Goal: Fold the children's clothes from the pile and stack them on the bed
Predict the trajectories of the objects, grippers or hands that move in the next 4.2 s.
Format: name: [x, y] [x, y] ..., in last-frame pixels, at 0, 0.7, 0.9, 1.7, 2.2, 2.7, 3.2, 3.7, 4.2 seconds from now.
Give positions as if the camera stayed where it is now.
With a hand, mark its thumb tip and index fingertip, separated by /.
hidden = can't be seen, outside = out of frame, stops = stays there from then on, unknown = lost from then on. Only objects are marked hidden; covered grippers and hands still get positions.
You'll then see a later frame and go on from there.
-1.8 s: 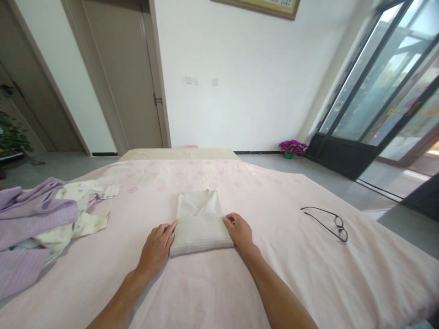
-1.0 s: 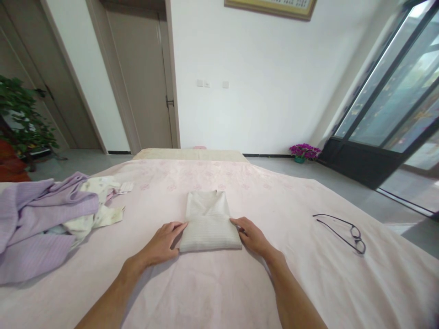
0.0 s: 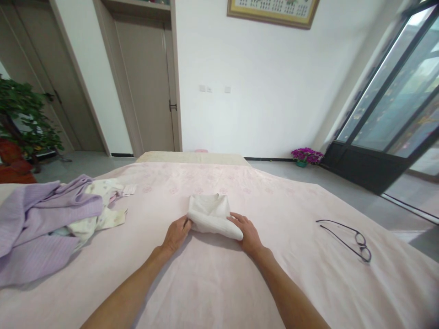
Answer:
light grey child's garment: [212, 218] [206, 217] [205, 215] [205, 210] [206, 222] stops
left hand: [191, 220]/[193, 225] [187, 224]/[188, 227] [188, 214]/[186, 221] [188, 212]/[187, 209] [176, 221]/[182, 223] [209, 251]/[216, 231] [180, 232]/[183, 228] [172, 226]/[174, 222] [176, 219]/[185, 216]
right hand: [236, 236]/[227, 219] [228, 214]/[229, 219] [225, 206]/[228, 214] [228, 209]/[228, 206] [239, 225]/[231, 223] [232, 233]/[224, 231] [223, 236]/[215, 227] [202, 233]/[194, 223] [202, 238]/[192, 227]

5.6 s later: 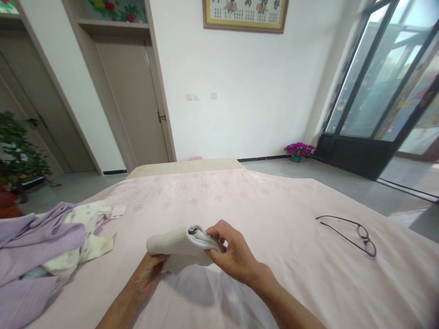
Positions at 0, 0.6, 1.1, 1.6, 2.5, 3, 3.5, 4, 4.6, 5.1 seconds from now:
light grey child's garment: [185, 247] [205, 237] [205, 235] [202, 237] [203, 237] [204, 230] [228, 204] [245, 171] [243, 186] [245, 187]
left hand: [171, 254]/[172, 242] [186, 233]/[178, 227] [180, 233]/[180, 231] [174, 248]/[180, 239] [177, 263]/[184, 253] [182, 249]/[185, 243] [192, 233]/[192, 226] [197, 237]/[199, 231] stops
right hand: [215, 249]/[207, 241] [230, 225]/[229, 219] [202, 257]/[196, 235] [200, 250]/[197, 237] [211, 263]/[196, 241] [208, 247]/[194, 234] [231, 194]/[229, 195] [246, 172]/[241, 168] [248, 195]/[240, 186] [260, 193]/[252, 188]

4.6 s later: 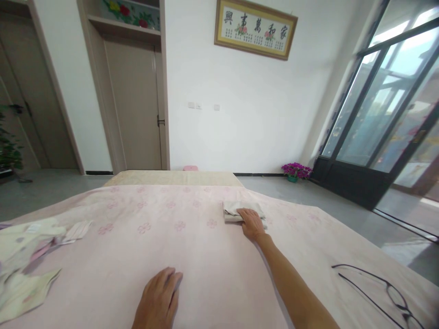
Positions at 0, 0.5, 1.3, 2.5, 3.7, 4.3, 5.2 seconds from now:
left hand: [174, 291]/[181, 275] [175, 291]/[181, 275] [174, 291]/[181, 276] [176, 291]/[182, 275] [170, 293]/[180, 278] outside outside
right hand: [248, 224]/[238, 211] [262, 222]/[252, 215] [230, 212]/[237, 207] [241, 208]/[247, 204] [211, 267]/[211, 250] [204, 276]/[204, 258] [206, 276]/[205, 260]

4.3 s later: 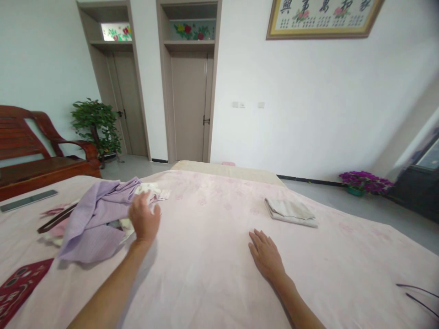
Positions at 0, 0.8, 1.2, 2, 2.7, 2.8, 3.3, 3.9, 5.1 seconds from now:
lilac long-sleeved shirt: [97, 218] [114, 209] [142, 223] [192, 247] [188, 243] [186, 243] [212, 256] [206, 235] [226, 253]
left hand: [157, 205]/[151, 194] [111, 183]/[117, 184] unknown
right hand: [253, 245]/[251, 234] [254, 245]/[252, 235] [254, 246]/[253, 235] [248, 248]/[243, 245] [219, 251]/[216, 244] [220, 252]/[213, 247] [233, 224]/[223, 216] [240, 225]/[236, 220] [275, 210]/[276, 214]

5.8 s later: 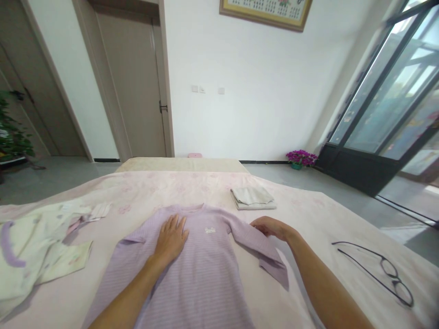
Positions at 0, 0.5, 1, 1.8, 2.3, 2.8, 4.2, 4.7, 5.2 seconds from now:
lilac long-sleeved shirt: [192, 267] [195, 271] [195, 269] [196, 270] [196, 270] [180, 279] stops
left hand: [186, 231]/[184, 219] [186, 231]/[185, 218] [186, 230]/[186, 218] [186, 230]/[185, 218] [186, 230]/[186, 218] [140, 233]/[149, 222] [95, 261]/[103, 257] unknown
right hand: [254, 227]/[252, 233] [266, 224]/[264, 221] [275, 216]/[276, 210] [228, 218]/[224, 213] [211, 226]/[217, 214] stops

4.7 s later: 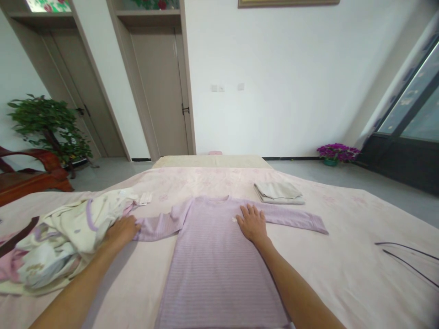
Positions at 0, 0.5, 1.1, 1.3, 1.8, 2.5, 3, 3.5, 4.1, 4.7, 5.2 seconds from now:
lilac long-sleeved shirt: [215, 255] [215, 255] [216, 254] [217, 254] [217, 254] [217, 254] [217, 254] [217, 254] [217, 254] [221, 257] [223, 259]
right hand: [239, 216]/[242, 207] [238, 216]/[242, 207] [239, 216]/[242, 207] [239, 216]/[242, 207] [239, 216]/[243, 207] [239, 216]/[243, 207] [238, 217]/[243, 207] [229, 249]/[228, 233] outside/[276, 291] [288, 308]/[275, 279] outside/[278, 305]

